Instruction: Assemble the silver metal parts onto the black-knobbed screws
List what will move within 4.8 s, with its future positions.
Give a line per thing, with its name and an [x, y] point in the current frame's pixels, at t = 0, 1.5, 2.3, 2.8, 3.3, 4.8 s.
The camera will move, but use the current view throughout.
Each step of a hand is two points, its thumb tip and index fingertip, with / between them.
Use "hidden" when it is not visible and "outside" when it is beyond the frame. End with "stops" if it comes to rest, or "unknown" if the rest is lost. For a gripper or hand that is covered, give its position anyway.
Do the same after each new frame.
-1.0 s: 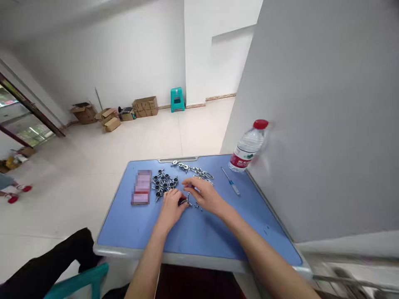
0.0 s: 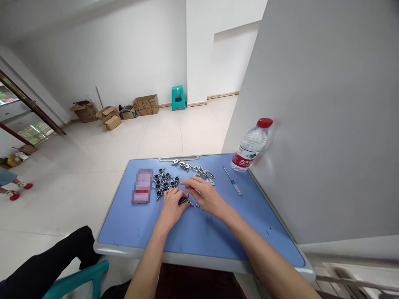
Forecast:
right hand: [188, 187]/[179, 186] [186, 188]/[177, 187] [185, 190]/[173, 185] [186, 189]/[174, 179] [184, 191]/[173, 179] [183, 191]/[172, 183]

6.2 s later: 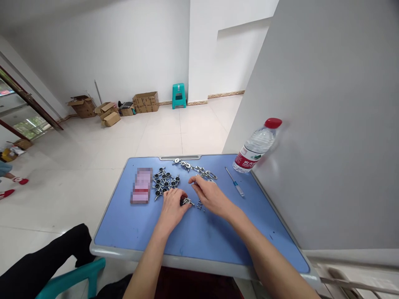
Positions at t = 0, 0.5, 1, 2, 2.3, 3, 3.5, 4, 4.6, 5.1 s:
left hand: [189, 202]/[187, 201] [188, 203]/[187, 202] [189, 203]/[187, 202] [182, 203]/[187, 202] [183, 202]/[188, 203] [185, 201]/[188, 200] [185, 197]/[190, 195] [184, 196]/[188, 192] [183, 194]/[184, 189] [186, 196]/[186, 190]
right hand: [194, 184]/[189, 184] [193, 198]/[192, 201] [201, 194]/[199, 198] [190, 204]/[190, 208] [195, 201]/[191, 201] [193, 196]/[189, 199] [189, 195]/[186, 199] [190, 193]/[188, 195] [202, 195]/[199, 200] [189, 190]/[188, 193]

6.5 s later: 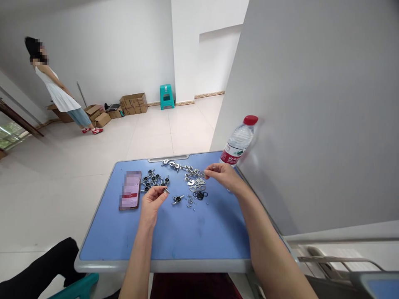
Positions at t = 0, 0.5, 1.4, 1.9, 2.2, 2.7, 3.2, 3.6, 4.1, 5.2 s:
black-knobbed metal fitting: [178, 199] [178, 199] [178, 199] [178, 199] [178, 199] [178, 199] [178, 199] [178, 199] [177, 200] [171, 186]
silver bolt: [166, 190] [170, 193] [170, 192] [166, 188] [168, 188] [173, 191] [172, 191] [186, 179] hidden hidden
left hand: [169, 193]/[166, 188] [172, 195]/[171, 191] [171, 194]/[173, 191] [167, 191]/[164, 190] [168, 192]/[165, 190] [171, 194]/[170, 192] [171, 194]/[170, 192] [165, 192]/[166, 191] [177, 202]/[181, 198] [172, 185]/[172, 185]
right hand: [202, 171]/[204, 176] [200, 178]/[198, 179] [173, 191]/[173, 193] [199, 185]/[197, 189] [202, 193]/[203, 197] [178, 193]/[179, 198] [177, 191]/[176, 194] [188, 179]/[187, 181] [189, 177]/[188, 178] [192, 174]/[190, 178]

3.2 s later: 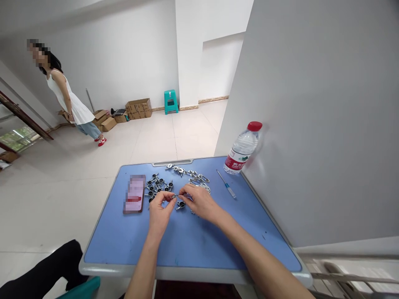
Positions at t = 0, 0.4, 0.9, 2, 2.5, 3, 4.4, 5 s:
small red-handled screwdriver: hidden hidden hidden hidden hidden hidden [202, 169] [187, 198]
black-knobbed metal fitting: [181, 204] [181, 204] [181, 205] [175, 191] [170, 181] hidden hidden hidden
silver bolt: [176, 196] [190, 184] hidden hidden hidden hidden hidden hidden
left hand: [175, 198]/[174, 197] [169, 196]/[170, 196] [181, 207]/[185, 203] [176, 189]/[176, 190] [174, 186]/[177, 185] [174, 170]/[180, 170] [174, 213]/[175, 215] [179, 217]/[181, 213]
right hand: [181, 195]/[180, 199] [192, 184]/[192, 186] [193, 181]/[192, 183] [196, 179]/[194, 182] [202, 175]/[200, 179] [202, 175]/[200, 178] [203, 166]/[201, 170] [181, 194]/[182, 194]

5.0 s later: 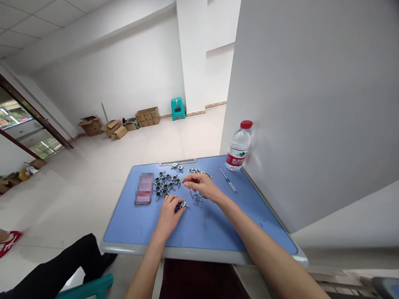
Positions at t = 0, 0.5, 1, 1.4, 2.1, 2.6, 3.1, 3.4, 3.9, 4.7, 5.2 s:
small red-handled screwdriver: [189, 188] [184, 192] stops
right hand: [183, 184]/[184, 185] [182, 187]/[182, 189] [182, 187]/[182, 191] [183, 189]/[181, 193] [182, 188]/[181, 192] [185, 186]/[179, 186] [183, 189]/[176, 193] [186, 185]/[179, 186] [182, 188]/[180, 184] [185, 187]/[175, 186] [185, 188]/[174, 183]

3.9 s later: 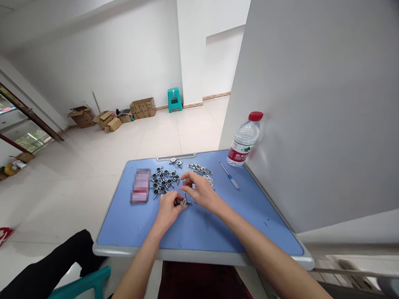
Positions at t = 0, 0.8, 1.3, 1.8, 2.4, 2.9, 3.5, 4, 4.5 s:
right hand: [182, 186]/[179, 181] [186, 185]/[174, 184] [185, 186]/[173, 181] [183, 188]/[172, 181] [182, 191]/[171, 185] [182, 191]/[171, 188] [179, 190]/[170, 189] [180, 190]/[170, 186] [180, 191]/[167, 188]

